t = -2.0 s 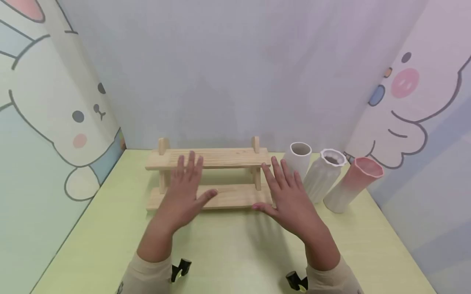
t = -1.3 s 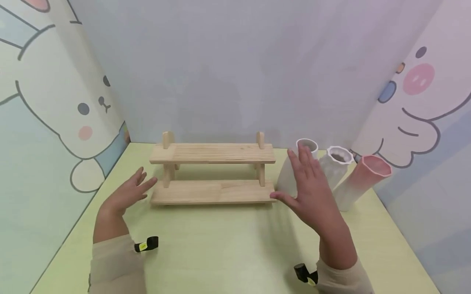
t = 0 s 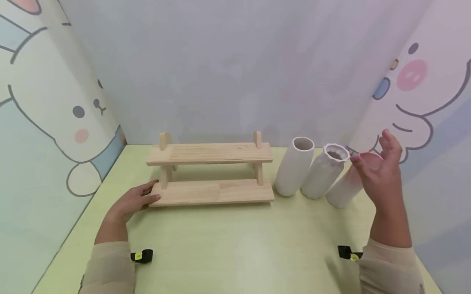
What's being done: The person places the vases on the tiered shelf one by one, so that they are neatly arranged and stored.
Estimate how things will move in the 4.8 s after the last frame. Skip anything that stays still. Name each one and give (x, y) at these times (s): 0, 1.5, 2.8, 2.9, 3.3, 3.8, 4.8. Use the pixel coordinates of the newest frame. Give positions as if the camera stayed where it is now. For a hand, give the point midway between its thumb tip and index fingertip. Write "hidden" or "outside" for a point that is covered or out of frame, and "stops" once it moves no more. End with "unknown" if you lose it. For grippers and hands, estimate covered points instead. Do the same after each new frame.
pink and white gradient vase: (350, 183) (354, 181) (339, 192) (336, 192) (320, 197) (303, 199) (277, 200)
right hand: (374, 144) (378, 160) (357, 169) (353, 169) (334, 174) (315, 178) (283, 183)

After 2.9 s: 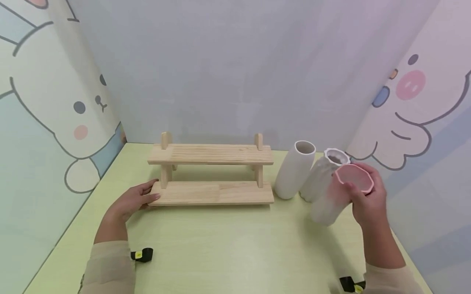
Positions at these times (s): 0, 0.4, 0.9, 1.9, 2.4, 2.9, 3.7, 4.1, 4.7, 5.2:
pink and white gradient vase: (339, 194) (325, 198) (309, 200) (283, 201) (273, 199) (264, 196) (251, 182) (241, 170) (225, 162) (210, 157)
right hand: (354, 174) (336, 177) (317, 181) (286, 185) (274, 182) (266, 178) (251, 160) (240, 146) (223, 136) (204, 131)

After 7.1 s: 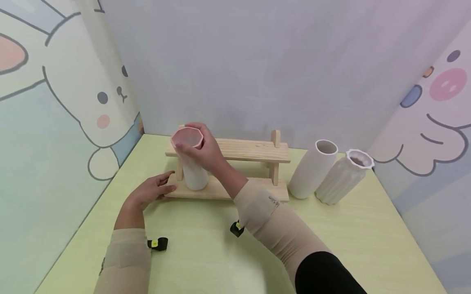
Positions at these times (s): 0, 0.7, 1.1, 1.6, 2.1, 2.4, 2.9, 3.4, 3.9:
right hand: (179, 134) (184, 133) (184, 132) (189, 131) (221, 136) (243, 143) (277, 160) (303, 161) (347, 157)

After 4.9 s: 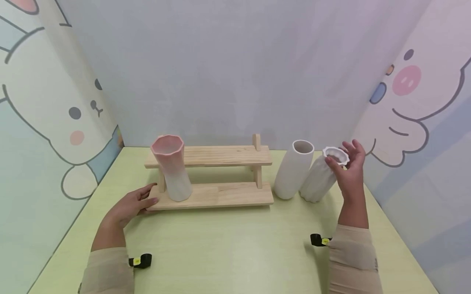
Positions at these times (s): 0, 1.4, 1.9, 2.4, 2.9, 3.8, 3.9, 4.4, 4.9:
white ribbed vase with scalloped rim: (322, 176) (324, 178) (326, 180) (331, 180) (330, 182) (297, 188) (295, 188) (285, 187) (269, 176)
right hand: (345, 150) (341, 156) (345, 161) (350, 156) (348, 156) (308, 164) (305, 164) (294, 163) (274, 153)

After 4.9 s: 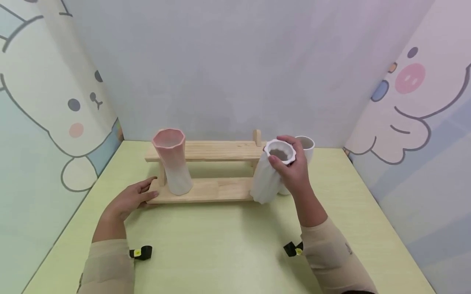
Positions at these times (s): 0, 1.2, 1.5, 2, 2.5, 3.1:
white ribbed vase with scalloped rim: (270, 171) (249, 164) stops
right hand: (276, 149) (248, 137) (250, 139) (250, 138) (250, 138) (255, 136)

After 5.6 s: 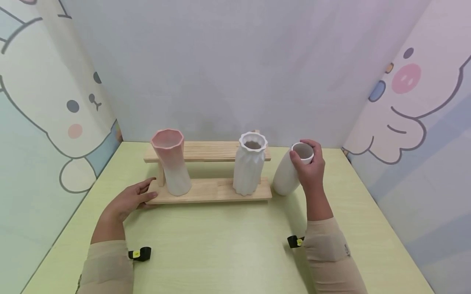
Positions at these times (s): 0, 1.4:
smooth white vase: (290, 171) (303, 150)
right hand: (299, 147) (314, 118)

